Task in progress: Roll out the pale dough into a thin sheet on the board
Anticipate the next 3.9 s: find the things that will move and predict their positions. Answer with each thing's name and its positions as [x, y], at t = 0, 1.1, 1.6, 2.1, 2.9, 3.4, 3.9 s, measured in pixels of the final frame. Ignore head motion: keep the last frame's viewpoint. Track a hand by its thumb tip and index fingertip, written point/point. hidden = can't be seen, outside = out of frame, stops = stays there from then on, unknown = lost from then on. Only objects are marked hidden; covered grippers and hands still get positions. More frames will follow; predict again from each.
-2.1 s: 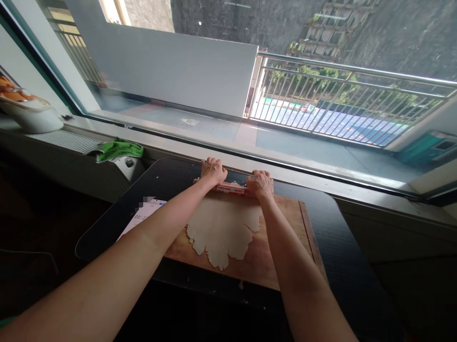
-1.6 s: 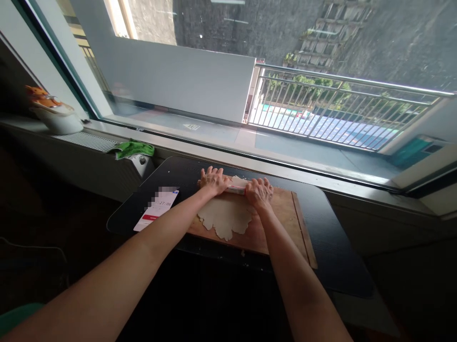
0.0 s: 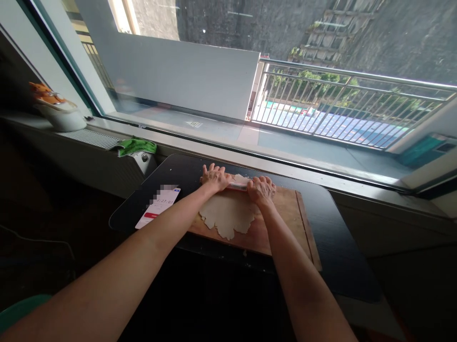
wooden rolling pin with red label: [238, 184] [236, 180] [237, 183] [237, 197] [237, 179] [237, 183] [219, 185]
left hand: [229, 174]/[226, 172] [230, 161]/[226, 152] [229, 171]/[225, 163] [225, 193]/[224, 180] [229, 161]/[226, 165] [233, 188]/[232, 182] [207, 190]/[209, 184]
right hand: [251, 180]/[251, 182] [248, 166]/[252, 165] [249, 177]/[251, 175] [247, 200]/[256, 189] [248, 164]/[248, 172] [248, 179]/[249, 180] [244, 181]/[246, 181]

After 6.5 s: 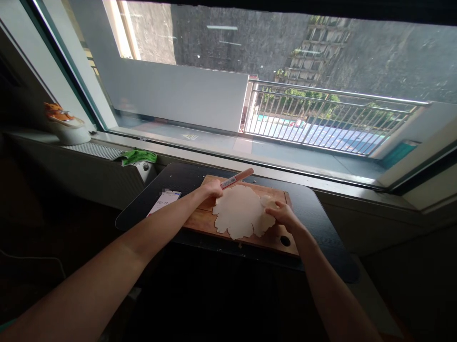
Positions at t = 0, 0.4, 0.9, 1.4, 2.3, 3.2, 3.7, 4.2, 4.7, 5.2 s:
wooden rolling pin with red label: hidden [226, 178] [225, 190] [235, 198] [235, 203] [234, 189] [234, 203] [234, 192] [233, 189] [235, 200]
right hand: [264, 208]/[266, 203] [257, 213]/[257, 206] [261, 202]/[257, 200] [242, 189]/[243, 189] [243, 199]/[243, 195] [241, 177]/[243, 175] [242, 203]/[244, 196] [239, 180]/[241, 178] [240, 176]/[243, 174] [240, 199]/[242, 190]

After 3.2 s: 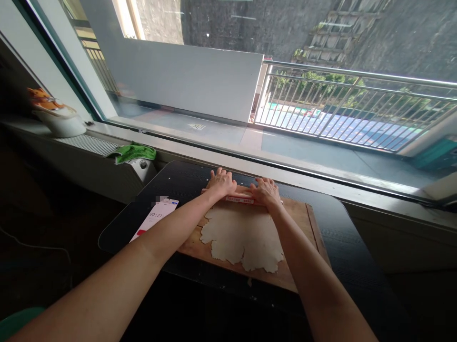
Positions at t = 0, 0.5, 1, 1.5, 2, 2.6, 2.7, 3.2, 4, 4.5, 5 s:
wooden rolling pin with red label: [242, 197] [243, 218] [243, 201] [242, 197] [243, 214] [242, 198] [241, 196] [240, 199] [239, 224] [238, 211] [238, 205]
left hand: [235, 180]/[231, 177] [233, 214]/[234, 202] [236, 182]/[235, 176] [233, 179]/[231, 173] [235, 209]/[237, 195] [235, 179]/[235, 168] [235, 175]/[234, 164] [229, 178]/[227, 175] [225, 227]/[231, 208] [231, 211]/[231, 195] [225, 188]/[223, 180]
right hand: [252, 183]/[254, 180] [252, 220]/[255, 208] [250, 187]/[252, 184] [251, 182]/[255, 178] [250, 215]/[253, 201] [248, 184]/[250, 179] [248, 180]/[250, 176] [249, 189]/[253, 187] [255, 213]/[253, 202] [251, 190]/[251, 181] [254, 193]/[256, 184]

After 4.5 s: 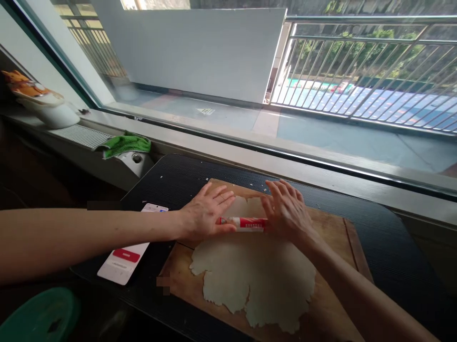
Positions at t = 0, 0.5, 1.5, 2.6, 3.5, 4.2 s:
wooden rolling pin with red label: [244, 224] [245, 214] [247, 208] [243, 202] [248, 222] [247, 220]
left hand: [235, 226]/[236, 200] [228, 191]/[226, 179] [236, 182]/[233, 176] [235, 177]/[230, 170] [237, 194]/[236, 179] [237, 197]/[234, 186]
right hand: [264, 195]/[264, 182] [268, 201]/[271, 186] [265, 197]/[268, 186] [267, 185]/[272, 183] [260, 202]/[263, 196] [269, 202]/[270, 199]

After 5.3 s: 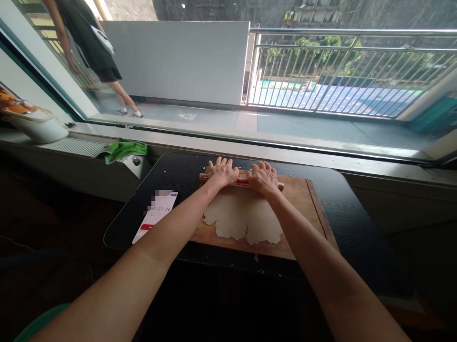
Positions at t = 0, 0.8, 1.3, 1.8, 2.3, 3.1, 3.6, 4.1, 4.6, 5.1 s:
wooden rolling pin with red label: [241, 181] [241, 190] [242, 177] [242, 196] [241, 186] [242, 190] [242, 193] [241, 176] [241, 194] [241, 189]
left hand: [236, 167]/[232, 164] [235, 177]/[231, 169] [236, 157]/[231, 154] [234, 192]/[230, 179] [236, 173]/[231, 164] [235, 181]/[230, 172] [233, 186]/[231, 175] [236, 155]/[231, 152] [234, 190]/[228, 177] [235, 179]/[229, 165]
right hand: [249, 170]/[250, 169] [249, 184]/[252, 177] [249, 160]/[253, 159] [250, 199]/[253, 186] [248, 180]/[253, 172] [249, 187]/[253, 179] [249, 193]/[254, 181] [248, 160]/[253, 157] [250, 197]/[253, 183] [248, 185]/[252, 174]

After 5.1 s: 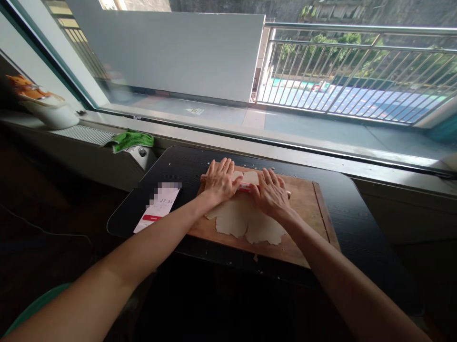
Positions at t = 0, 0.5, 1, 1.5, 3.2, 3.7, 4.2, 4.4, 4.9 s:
wooden rolling pin with red label: [245, 187] [246, 174] [243, 201] [229, 184] [232, 167] [232, 159] [252, 163] [253, 164] [242, 204]
pale dough sheet: [247, 210] [247, 210] [247, 210] [248, 203] [248, 207] [243, 202] [237, 207] [237, 209] [236, 214]
left hand: [239, 176]/[234, 162] [243, 155]/[235, 144] [229, 210]/[229, 190] [210, 195]/[213, 189] [220, 186]/[222, 176] [227, 176]/[224, 167] [252, 177]/[246, 165] [248, 177]/[245, 168] [235, 204]/[227, 201]
right hand: [252, 183]/[257, 173] [253, 160]/[260, 154] [254, 219]/[255, 199] [288, 187]/[282, 179] unknown

